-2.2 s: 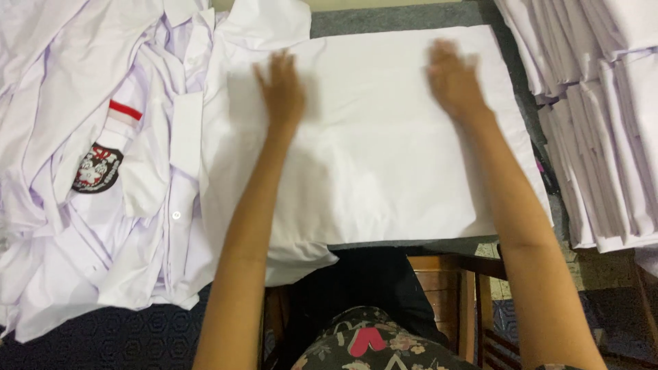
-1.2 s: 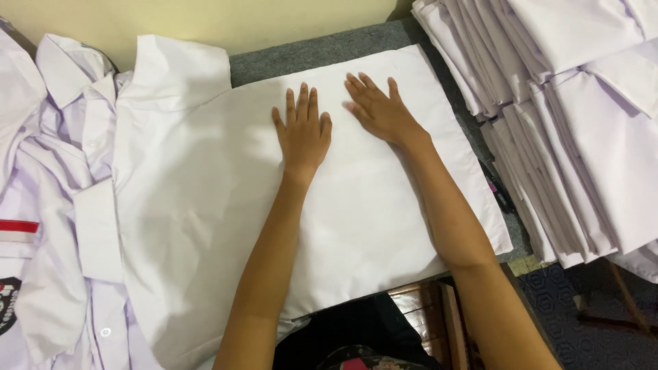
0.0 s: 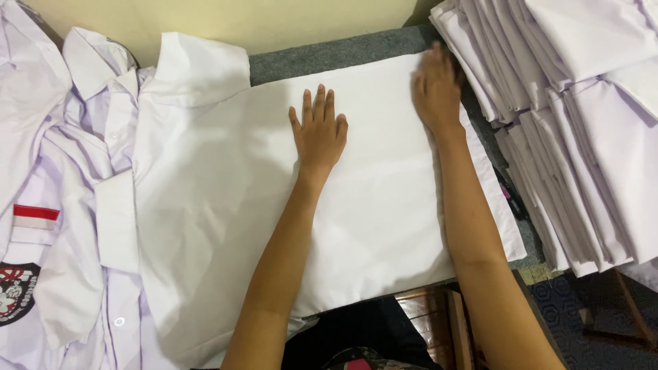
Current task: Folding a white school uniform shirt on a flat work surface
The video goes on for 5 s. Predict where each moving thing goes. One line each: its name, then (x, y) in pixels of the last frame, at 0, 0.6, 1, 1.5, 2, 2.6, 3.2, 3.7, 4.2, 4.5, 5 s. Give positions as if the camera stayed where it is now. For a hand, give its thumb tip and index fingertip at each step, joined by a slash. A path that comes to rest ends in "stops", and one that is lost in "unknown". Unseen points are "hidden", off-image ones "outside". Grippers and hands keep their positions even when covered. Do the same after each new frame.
white school uniform shirt: (314, 195) (314, 195) (314, 195) (314, 195) (314, 195) (321, 214) (321, 197) (317, 192) stops
left hand: (340, 116)/(330, 92) (340, 116)/(329, 91) (371, 181)/(364, 151) (304, 350)/(320, 329) outside/(188, 339) outside/(153, 354) (117, 303)/(116, 291) (142, 279)/(134, 281) (155, 314)/(195, 283) (157, 242)/(145, 243) (190, 226)/(164, 228)
right hand: (418, 74)/(426, 50) (418, 74)/(424, 55) (370, 148)/(360, 131) (408, 248)/(401, 223) (503, 280)/(490, 246) (540, 258)/(542, 255) (532, 194)/(534, 192) (486, 185)/(495, 180) (488, 194)/(498, 184) (485, 194)/(491, 182) (486, 196)/(493, 183)

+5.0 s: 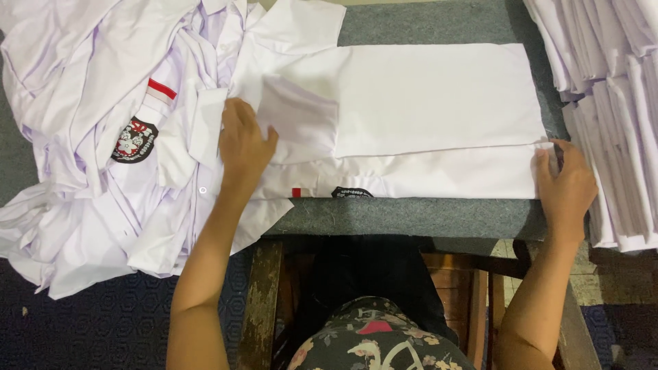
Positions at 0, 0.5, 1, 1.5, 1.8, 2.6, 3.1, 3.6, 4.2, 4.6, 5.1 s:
left hand: (269, 125)/(251, 119) (303, 170)/(304, 142) (261, 175)/(262, 151) (222, 191)/(219, 183) (223, 190)/(219, 190) (350, 209)/(357, 180) (353, 208)/(355, 178) (345, 176)/(352, 160) (324, 145)/(332, 125) (332, 136)/(325, 133) (386, 182)/(395, 155)
right hand: (543, 153)/(553, 142) (556, 153)/(559, 141) (556, 151)/(560, 143) (559, 146)/(565, 138) (561, 141)/(565, 135) (382, 204)/(374, 185) (427, 192)/(430, 163) (470, 179)/(468, 153) (529, 179)/(543, 162) (418, 196)/(414, 172) (401, 194)/(397, 170)

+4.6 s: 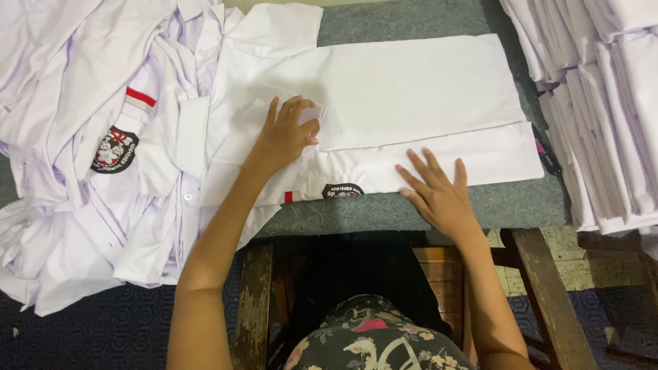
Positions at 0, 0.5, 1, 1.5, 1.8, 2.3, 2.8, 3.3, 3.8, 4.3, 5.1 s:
left hand: (316, 138)/(310, 135) (372, 180)/(378, 153) (372, 181)/(378, 151) (294, 184)/(300, 164) (268, 181)/(259, 155) (231, 148)/(233, 133) (245, 160)/(240, 143) (264, 151)/(263, 129) (234, 169)/(246, 150) (239, 174)/(247, 151) (247, 173)/(258, 155)
right hand: (404, 192)/(399, 169) (386, 191)/(381, 168) (497, 158)/(514, 141) (352, 135)/(350, 117) (315, 116)/(321, 100) (302, 191)/(284, 188) (311, 164)/(307, 152) (304, 149)/(302, 138) (283, 193)/(279, 195) (283, 164)/(263, 169) (321, 159)/(313, 148)

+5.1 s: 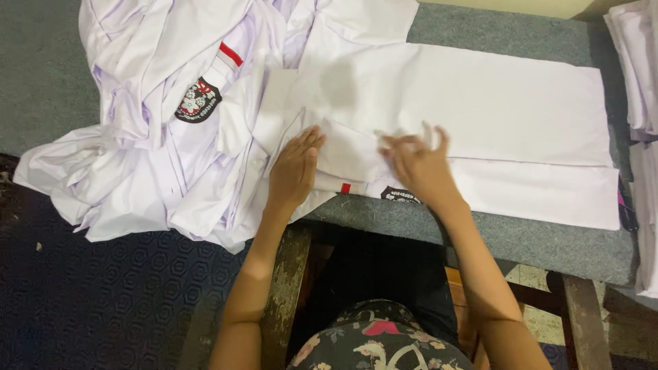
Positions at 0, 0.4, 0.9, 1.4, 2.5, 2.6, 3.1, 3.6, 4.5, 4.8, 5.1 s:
white school uniform shirt: (436, 128) (433, 127) (439, 130) (443, 132) (432, 143) (433, 143) (437, 141) (440, 159) stops
left hand: (313, 152)/(325, 137) (253, 160)/(279, 144) (270, 177)/(269, 190) (274, 162)/(272, 177) (322, 29)/(315, 28) (326, 27)/(317, 28) (313, 26)/(304, 28) (315, 88)/(309, 77) (338, 94)/(326, 83) (296, 147)/(310, 154) (353, 129)/(364, 117)
right hand: (392, 156)/(384, 144) (486, 188)/(482, 177) (622, 236)/(626, 238) (606, 223)/(643, 221) (585, 94)/(601, 76) (580, 89)/(591, 78) (611, 101)/(620, 105) (608, 170)/(609, 164) (533, 162)/(529, 153) (558, 170)/(553, 163) (487, 162)/(476, 153)

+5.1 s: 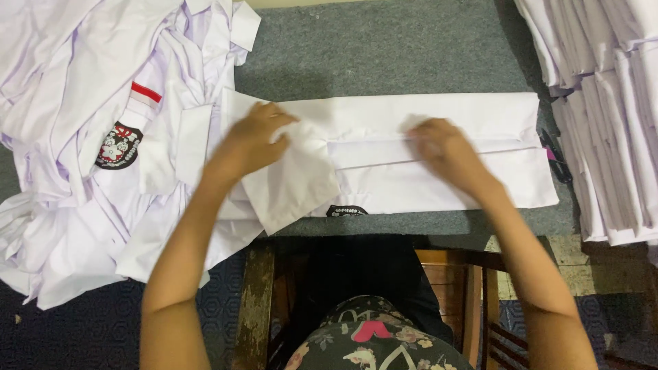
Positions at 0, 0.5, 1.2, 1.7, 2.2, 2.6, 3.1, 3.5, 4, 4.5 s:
left hand: (285, 141)/(294, 127) (334, 135)/(336, 105) (296, 100)/(289, 88) (263, 79)/(245, 101) (276, 91)/(271, 83) (236, 173)/(265, 154) (268, 145)/(272, 135) (270, 130)/(270, 128) (271, 144)/(272, 136) (256, 142)/(241, 109)
right hand: (416, 147)/(405, 141) (389, 119)/(388, 99) (512, 91)/(522, 80) (504, 82)/(523, 85) (471, 104)/(464, 83) (338, 160)/(330, 157) (338, 168)/(322, 170) (334, 168)/(322, 168) (332, 172)/(323, 168) (329, 119)/(332, 117)

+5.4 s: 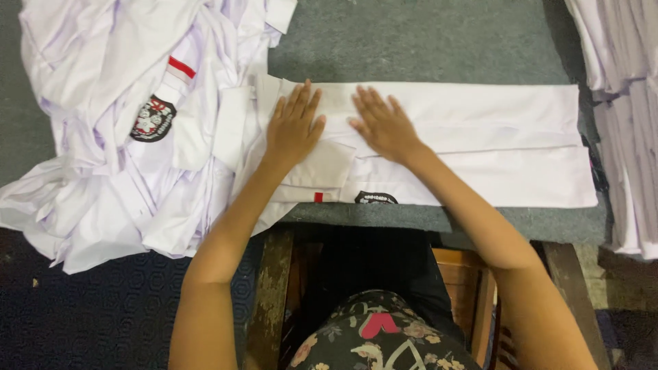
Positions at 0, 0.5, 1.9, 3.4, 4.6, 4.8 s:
left hand: (322, 120)/(319, 93) (322, 119)/(315, 89) (340, 160)/(340, 130) (376, 103)/(377, 78) stops
right hand: (352, 124)/(353, 99) (520, 105)/(535, 87) (454, 168)/(456, 142) (396, 99)/(399, 75) (407, 124)/(390, 110) (404, 126)/(389, 118)

